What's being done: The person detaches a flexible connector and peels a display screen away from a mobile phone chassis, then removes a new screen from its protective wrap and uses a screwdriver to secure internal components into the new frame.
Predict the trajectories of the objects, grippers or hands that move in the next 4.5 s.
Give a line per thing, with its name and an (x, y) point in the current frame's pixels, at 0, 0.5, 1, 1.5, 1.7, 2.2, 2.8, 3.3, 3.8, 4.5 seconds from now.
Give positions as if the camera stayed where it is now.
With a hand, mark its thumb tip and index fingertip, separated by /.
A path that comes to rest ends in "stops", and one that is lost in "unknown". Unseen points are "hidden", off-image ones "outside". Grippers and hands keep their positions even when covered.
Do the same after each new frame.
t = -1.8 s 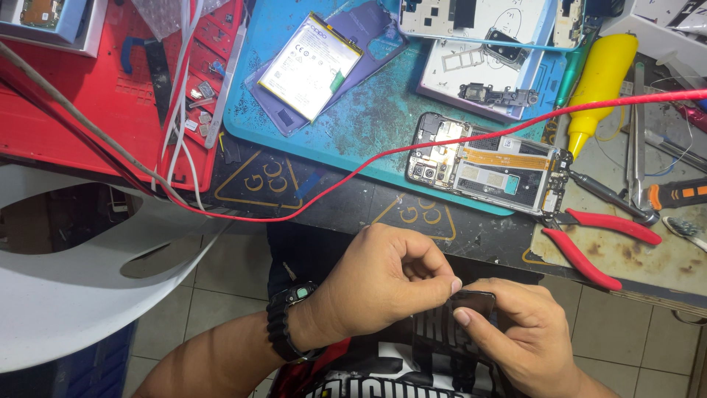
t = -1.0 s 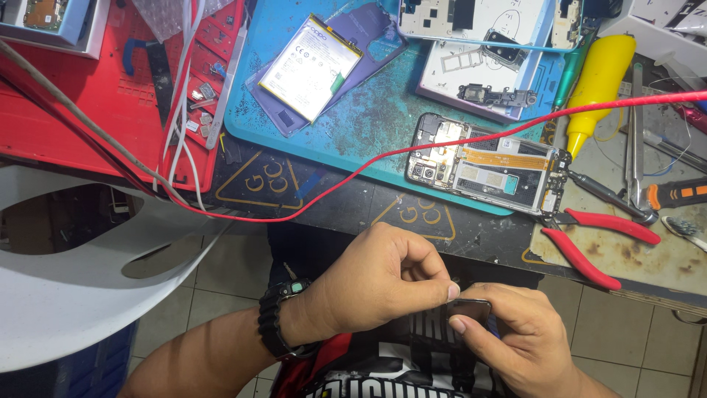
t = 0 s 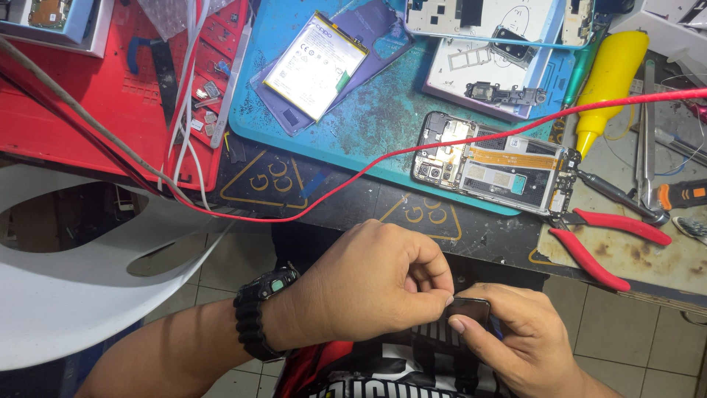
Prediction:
phone display with silver back and orange flex cable: (453, 343) (452, 342) (449, 338) (457, 328) (455, 329) (457, 328) (470, 316) (465, 302) (470, 310) (431, 291)
left hand: (447, 299)/(441, 295) (446, 293)/(437, 289) (444, 285)/(437, 287) (382, 177)/(376, 172) (365, 127)/(357, 129) (358, 121)/(354, 119) (433, 289)/(437, 257) (434, 254)/(433, 248) (421, 284)/(418, 275) (368, 281)/(380, 217)
right hand: (457, 324)/(456, 314) (458, 320)/(453, 307) (458, 318)/(454, 305) (465, 306)/(461, 293) (467, 309)/(464, 296) (471, 308)/(467, 294) (489, 296)/(490, 274) (493, 299)/(485, 265) (471, 327)/(520, 274) (478, 310)/(491, 318)

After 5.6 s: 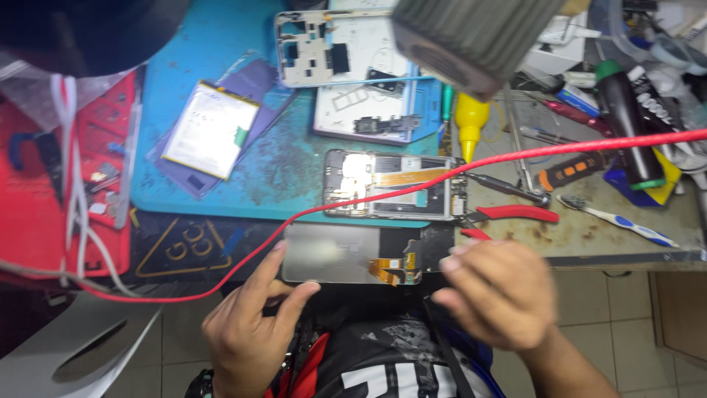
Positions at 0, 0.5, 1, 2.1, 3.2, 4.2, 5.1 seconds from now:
bubble wrap sleeve with black writing: hidden hidden (548, 272) (456, 279) (419, 266) (430, 337) (450, 347)
black replacement screen with blue tab: hidden hidden (549, 274) (453, 280) (416, 266) (431, 341) (452, 350)
left hand: (314, 285)/(280, 244) (322, 275)/(292, 254) (339, 302)/(318, 280) (356, 303)/(344, 259) (324, 285)/(329, 260) (397, 354)/(390, 344) (403, 340)/(421, 315)

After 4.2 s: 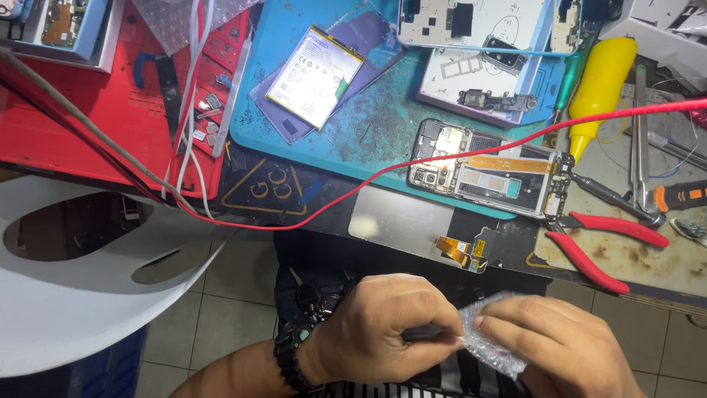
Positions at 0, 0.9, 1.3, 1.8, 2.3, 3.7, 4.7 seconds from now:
bubble wrap sleeve with black writing: (492, 335) (513, 349) (500, 355) (513, 364) (513, 372) (514, 356) (698, 154)
black replacement screen with blue tab: (492, 339) (512, 354) (501, 360) (513, 369) (513, 377) (514, 359) (665, 90)
left hand: (456, 342)/(453, 330) (463, 330)/(486, 311) (466, 338)/(469, 324) (483, 355)/(476, 342) (482, 370)/(474, 352) (466, 352)/(467, 336) (417, 250)/(415, 216)
right hand: (518, 354)/(484, 318) (512, 317)/(499, 301) (496, 318)/(483, 314) (493, 330)/(502, 344) (487, 337)/(497, 347) (536, 380)/(511, 313) (666, 195)/outside

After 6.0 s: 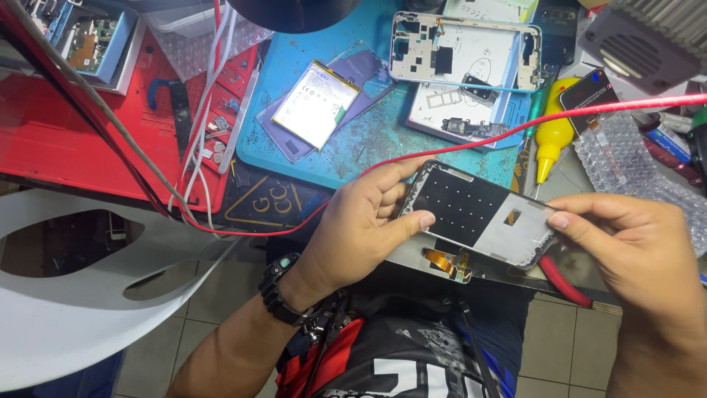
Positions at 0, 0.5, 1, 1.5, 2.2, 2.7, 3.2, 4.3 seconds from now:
phone chassis with circuit board and black-and-silver face: (482, 214) (462, 197) (457, 199) (457, 196) (453, 195) (454, 196) (451, 196) (443, 196)
black electric screwdriver with green tip: hidden outside outside outside (669, 220) (622, 260) (612, 242) (606, 235)
left hand: (427, 219)/(431, 158) (411, 193)/(420, 150) (409, 195)/(420, 154) (409, 196)/(412, 152) (403, 196)/(408, 140) (407, 197)/(409, 136) (408, 198)/(406, 139) (409, 199)/(406, 143)
right hand: (559, 218)/(550, 206) (588, 193)/(584, 175) (599, 163)/(609, 145) unknown

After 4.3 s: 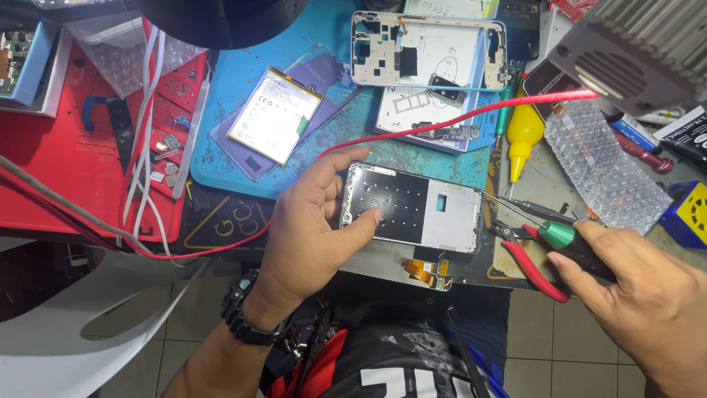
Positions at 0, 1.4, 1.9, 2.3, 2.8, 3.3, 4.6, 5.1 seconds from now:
black electric screwdriver with green tip: (581, 252) (569, 238) (538, 227) (491, 222) (439, 215) (476, 210) (585, 216) (577, 189)
left hand: (377, 214)/(369, 153) (376, 207)/(368, 152) (375, 208)/(367, 148) (372, 210)/(364, 147) (370, 212)/(358, 151) (366, 213)/(319, 125) (373, 210)/(363, 158) (372, 207)/(361, 155)
right hand: (555, 254)/(580, 226) (543, 244)/(570, 214) (516, 240)/(540, 209) (488, 232)/(509, 197) (452, 223)/(470, 188) (481, 219)/(504, 186) (565, 232)/(589, 198) (563, 208)/(576, 171)

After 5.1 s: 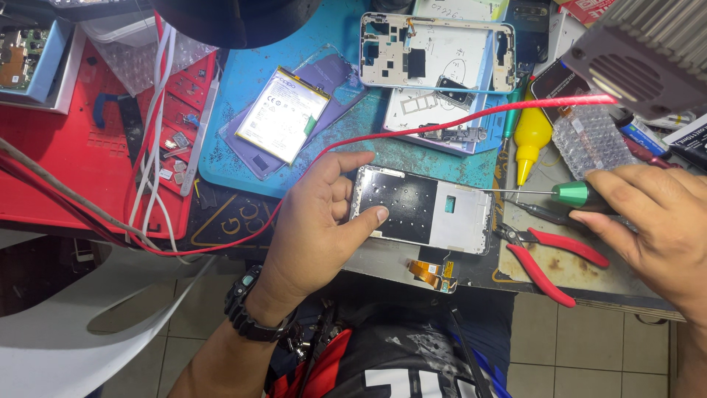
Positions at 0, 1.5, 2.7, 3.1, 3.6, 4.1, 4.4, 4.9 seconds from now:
black electric screwdriver with green tip: (594, 198) (556, 191) (527, 178) (559, 194) (535, 185) (565, 192) (566, 192) (539, 185)
right hand: (576, 215)/(591, 178) (541, 209)/(553, 170) (514, 198)/(526, 158) (545, 213)/(556, 173) (523, 205)/(534, 167) (550, 212)/(560, 174) (550, 211)/(561, 173) (524, 204)/(537, 167)

